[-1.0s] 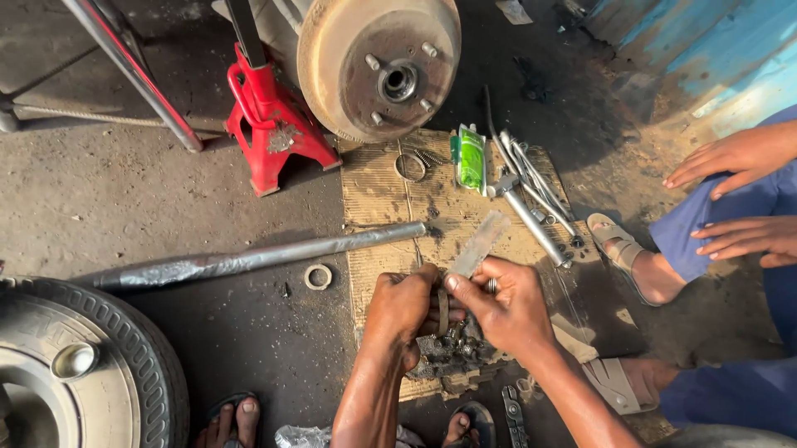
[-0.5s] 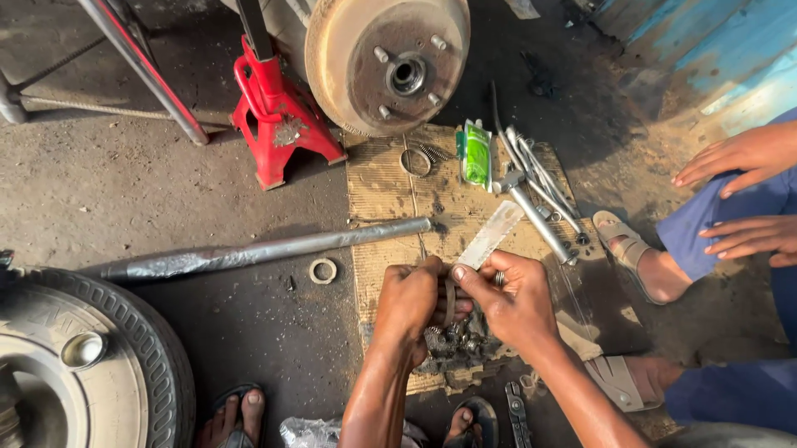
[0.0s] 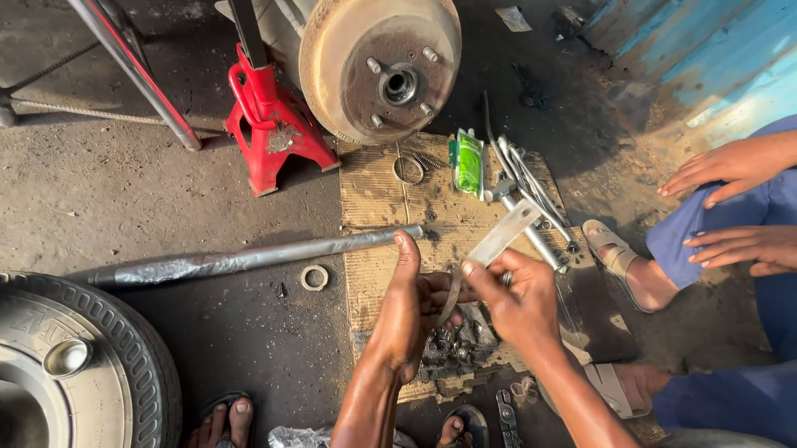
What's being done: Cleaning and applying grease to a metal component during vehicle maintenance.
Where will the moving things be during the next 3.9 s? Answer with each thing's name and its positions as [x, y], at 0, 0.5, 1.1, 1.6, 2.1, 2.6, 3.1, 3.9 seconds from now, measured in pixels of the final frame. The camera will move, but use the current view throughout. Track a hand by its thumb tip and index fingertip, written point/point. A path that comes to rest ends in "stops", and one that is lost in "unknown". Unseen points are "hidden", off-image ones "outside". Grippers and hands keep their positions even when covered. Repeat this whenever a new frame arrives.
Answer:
flat metal scraper blade: [501, 236] [499, 243] [465, 255] [471, 251] [461, 269] [464, 276] [463, 271] [482, 253]
greasy metal ring: [450, 300] [447, 295] [441, 304] [436, 304] [433, 304] [440, 311] [441, 311] [452, 313]
left hand: [394, 241]/[465, 290] [392, 239]/[470, 288] [402, 232]/[456, 283] [432, 272]/[449, 284] [427, 279]/[449, 287] [426, 274]/[436, 281] [429, 273]/[442, 288] [440, 278]/[458, 292]
right hand: [468, 269]/[473, 284] [466, 272]/[472, 288] [445, 295]/[444, 291] [451, 284]/[448, 285] [446, 304]/[445, 302] [450, 307]/[448, 305] [448, 305]/[448, 305] [459, 286]/[455, 290]

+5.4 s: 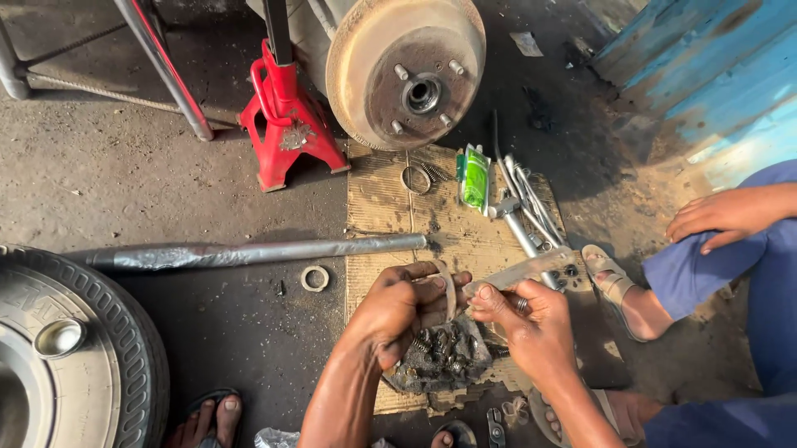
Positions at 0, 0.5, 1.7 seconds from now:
flat metal scraper blade: [521, 271] [529, 260] [519, 249]
greasy metal ring: [446, 291] [450, 294] [464, 282]
left hand: [436, 285]/[453, 276] [437, 270]/[465, 274] [472, 300]/[481, 301]
right hand: [483, 290]/[477, 291] [500, 276]/[487, 287] [490, 270]/[483, 275]

